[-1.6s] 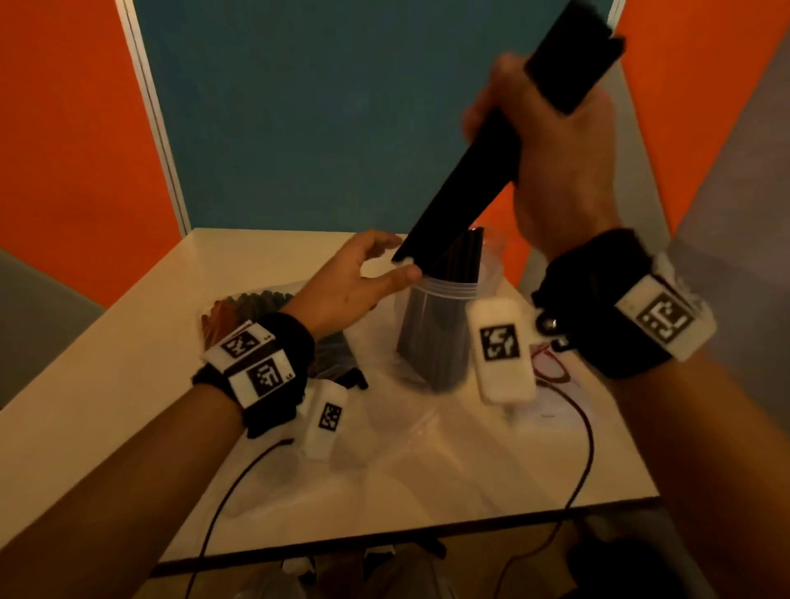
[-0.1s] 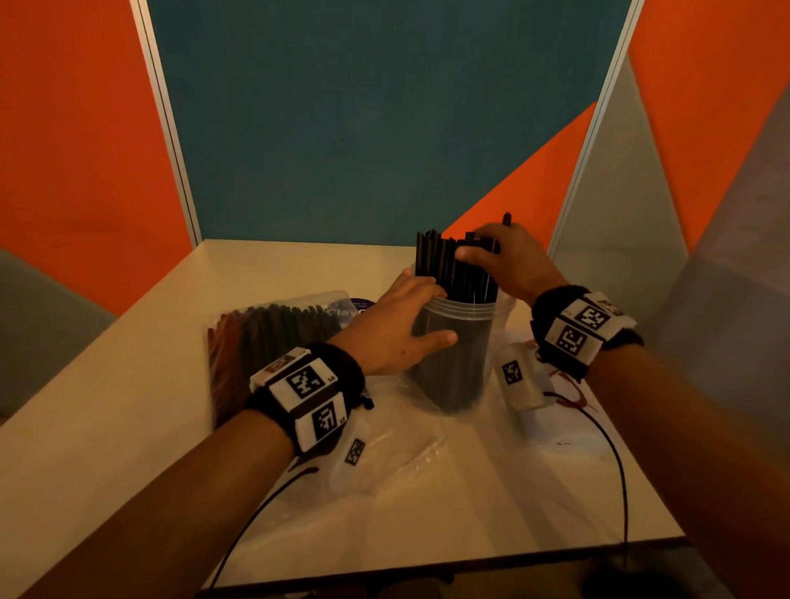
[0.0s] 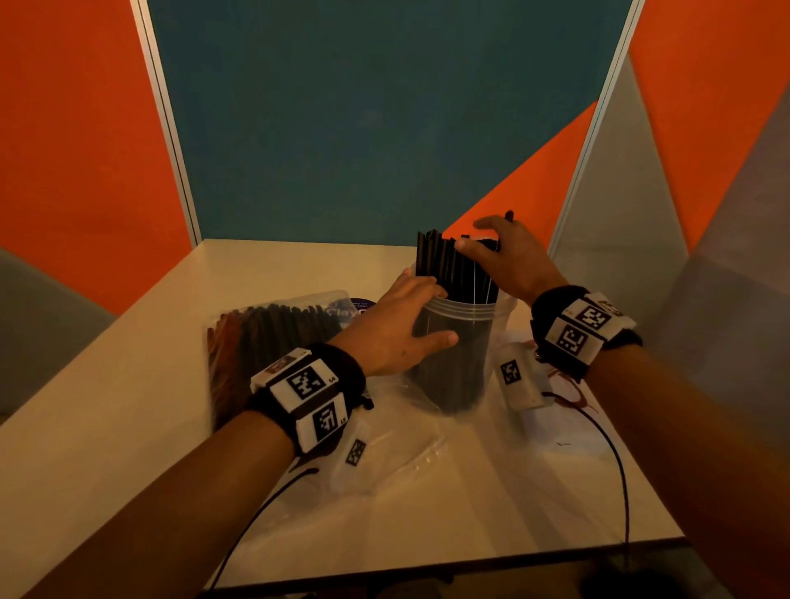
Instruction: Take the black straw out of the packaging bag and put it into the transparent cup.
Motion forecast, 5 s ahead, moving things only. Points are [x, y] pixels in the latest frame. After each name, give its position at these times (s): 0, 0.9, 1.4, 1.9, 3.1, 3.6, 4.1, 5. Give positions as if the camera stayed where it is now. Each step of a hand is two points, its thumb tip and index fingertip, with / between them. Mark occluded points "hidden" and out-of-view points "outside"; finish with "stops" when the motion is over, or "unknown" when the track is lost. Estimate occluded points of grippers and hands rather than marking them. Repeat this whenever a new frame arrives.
clear plastic straw packaging bag: [296, 346] [296, 346] [287, 383] [249, 406] [271, 398] [281, 361] stops
bunch of black straws: hidden hidden hidden hidden [369, 405] [415, 416] [375, 339] [371, 352]
left hand: [456, 334]/[447, 289] [449, 345]/[437, 248] [329, 370]/[356, 345] [329, 376]/[355, 351] [337, 386]/[365, 372] [427, 446]/[452, 379] [414, 343]/[413, 333] [413, 377]/[418, 345]
right hand: [458, 241]/[472, 223] [439, 234]/[448, 196] [337, 435]/[337, 420] [345, 380]/[348, 368] [378, 437]/[376, 425] [418, 440]/[420, 438] [394, 310]/[396, 290] [349, 299]/[355, 291]

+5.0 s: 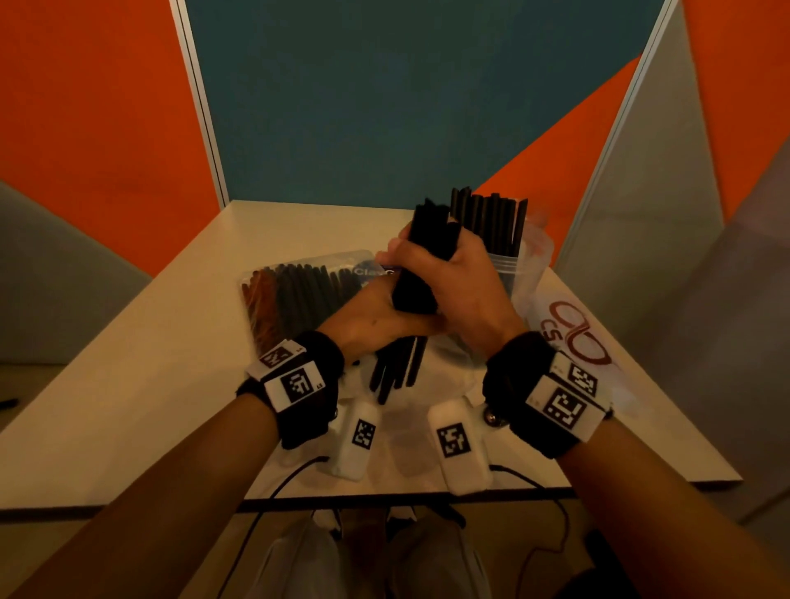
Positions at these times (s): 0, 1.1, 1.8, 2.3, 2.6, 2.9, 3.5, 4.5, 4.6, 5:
clear plastic straw packaging bag: [323, 315] [323, 315] [323, 315] [323, 315] [323, 315] [323, 315] [323, 315] [333, 328] [331, 334] [308, 347]
bunch of black straws: [413, 296] [525, 174] [527, 237] [500, 255] [500, 262] hidden hidden hidden hidden hidden
left hand: [450, 324]/[455, 294] [475, 292]/[460, 237] [479, 287]/[482, 241] [481, 290]/[485, 241] [480, 290]/[484, 241] [481, 291]/[483, 241] [480, 292]/[484, 243] [357, 334]/[392, 301] stops
right hand: [393, 246]/[398, 239] [494, 112]/[509, 134] [503, 190]/[510, 214] [472, 215]/[518, 194] [500, 164]/[531, 167] [492, 168]/[476, 167] [492, 204]/[505, 179] [375, 388]/[368, 377] [361, 369]/[357, 354] [369, 351]/[374, 336]

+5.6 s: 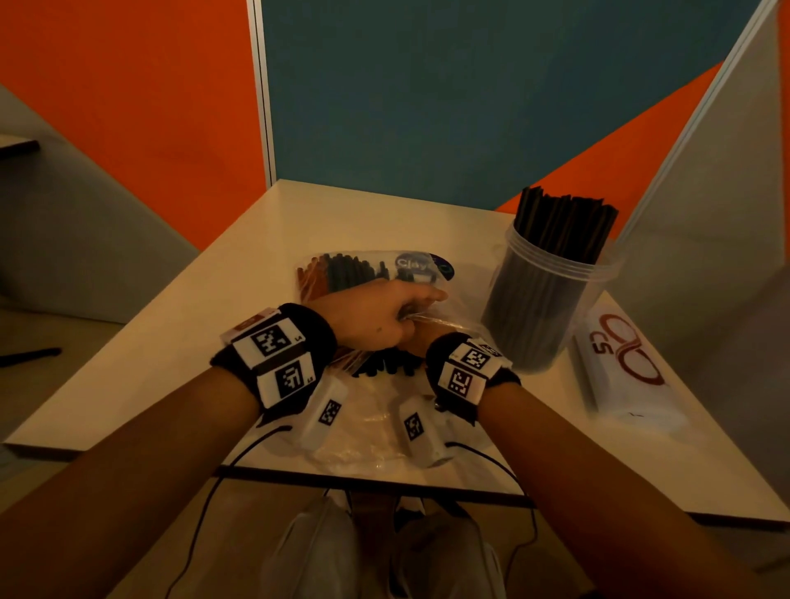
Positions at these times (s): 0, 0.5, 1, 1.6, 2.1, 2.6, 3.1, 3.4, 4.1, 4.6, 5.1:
clear plastic straw packaging bag: [377, 331] [376, 329] [390, 312] [404, 301] stops
bunch of black straws: hidden hidden [461, 364] [464, 289] [469, 299] [473, 300] [464, 317] [608, 165] [596, 249] [588, 268] hidden
left hand: [410, 328]/[445, 293] [406, 326]/[442, 295] [438, 380]/[482, 307] [489, 295]/[488, 295] [503, 307]/[515, 274] [505, 350]/[503, 334] [493, 375]/[498, 328] [535, 294]/[502, 224] [533, 274]/[542, 239] stops
right hand: [421, 325]/[425, 308] [402, 354]/[407, 348] [456, 387]/[458, 393] [547, 230]/[503, 271] [445, 235]/[451, 214] [461, 235]/[459, 231] [434, 282]/[439, 269] [577, 120]/[585, 129] [577, 201]/[591, 215] [592, 187]/[619, 163] [585, 197]/[584, 192]

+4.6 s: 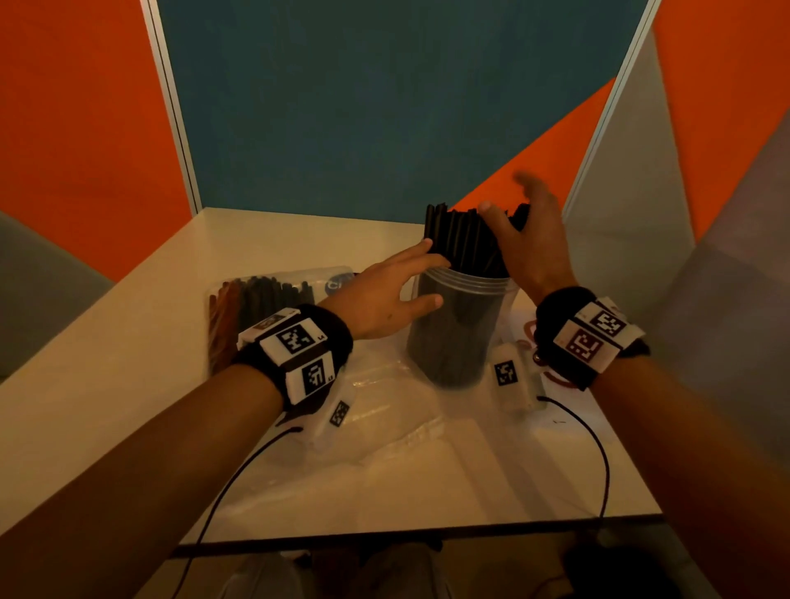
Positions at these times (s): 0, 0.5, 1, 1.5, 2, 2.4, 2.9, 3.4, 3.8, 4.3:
clear plastic straw packaging bag: [294, 309] [294, 309] [294, 309] [255, 370] [229, 383] [240, 380] [261, 366] [273, 345] stops
bunch of black straws: hidden hidden hidden hidden hidden hidden [351, 387] [413, 386] [368, 347] [369, 332]
left hand: [440, 297]/[449, 258] [439, 299]/[450, 255] [346, 422]/[386, 323] [299, 353]/[337, 313] [291, 363]/[331, 319] [294, 366]/[333, 322] [283, 384]/[318, 359] [422, 397]/[435, 369] [406, 364]/[414, 343] [407, 365]/[411, 333]
right hand: [488, 202]/[513, 177] [484, 212]/[486, 206] [455, 231]/[441, 211] [302, 377]/[318, 376] [312, 351]/[322, 329] [321, 386]/[340, 374] [371, 426]/[373, 410] [373, 372]/[402, 389] [330, 324]/[352, 278] [333, 283]/[333, 290]

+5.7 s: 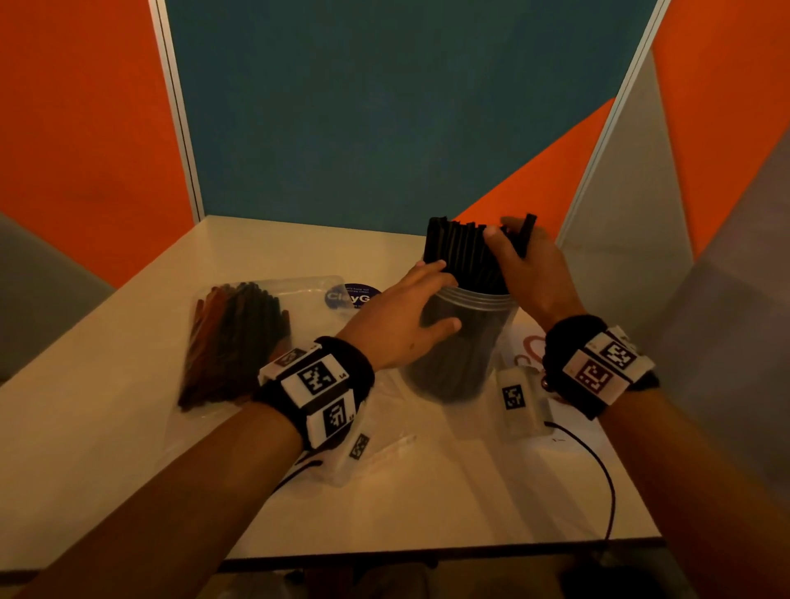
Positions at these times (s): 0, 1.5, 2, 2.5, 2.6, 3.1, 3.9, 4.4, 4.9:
clear plastic straw packaging bag: [272, 340] [261, 371] [250, 394] [251, 396] [253, 396] [261, 385] [273, 350] stops
bunch of black straws: hidden hidden hidden hidden hidden [301, 400] [313, 305] [329, 342] [331, 363]
left hand: [459, 319]/[457, 276] [260, 368]/[299, 352] [265, 362]/[309, 342] [268, 365]/[309, 343] [268, 366]/[309, 344] [268, 362]/[306, 344] [346, 316]/[345, 325] [367, 352]/[372, 331] [373, 380]/[378, 364]
right hand: [490, 227]/[507, 211] [299, 407]/[271, 412] [263, 379]/[275, 372] [284, 389]/[291, 375] [268, 403]/[277, 399] [288, 413]/[291, 422] [403, 291]/[368, 303] [293, 286]/[311, 260] [293, 307]/[306, 283]

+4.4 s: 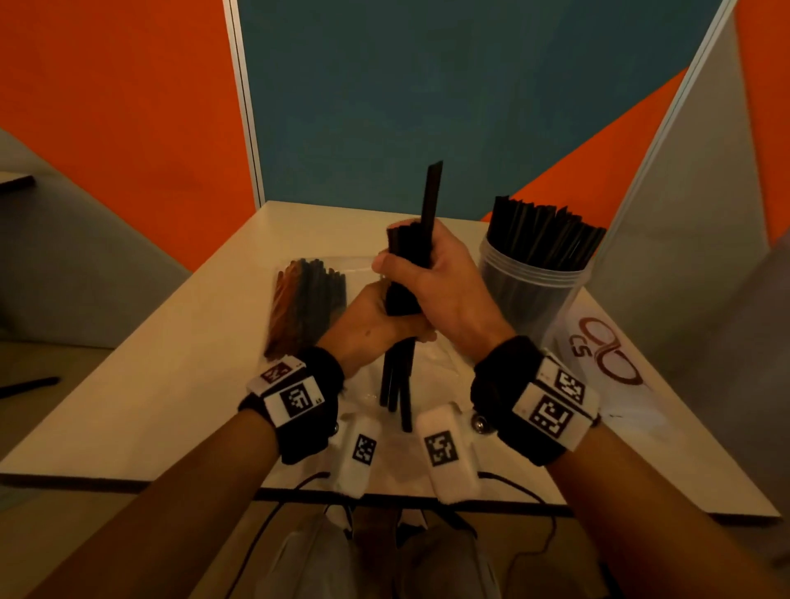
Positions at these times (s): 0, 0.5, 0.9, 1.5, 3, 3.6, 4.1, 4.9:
clear plastic straw packaging bag: [343, 319] [343, 319] [343, 319] [343, 319] [343, 319] [357, 331] [337, 340] [333, 340]
bunch of black straws: [405, 309] [406, 327] [416, 329] [654, 169] hidden hidden hidden hidden
left hand: [437, 320]/[442, 300] [442, 345]/[446, 331] [452, 351]/[457, 320] [505, 292]/[518, 250] [495, 319]/[515, 237] [351, 322]/[381, 297] [353, 322]/[387, 295] [348, 329]/[377, 306]
right hand: [377, 256]/[390, 234] [377, 274]/[386, 254] [389, 290]/[392, 277] [664, 112]/[667, 121] [573, 188]/[583, 165] [344, 360]/[346, 356] [359, 332]/[369, 314] [339, 353]/[344, 347]

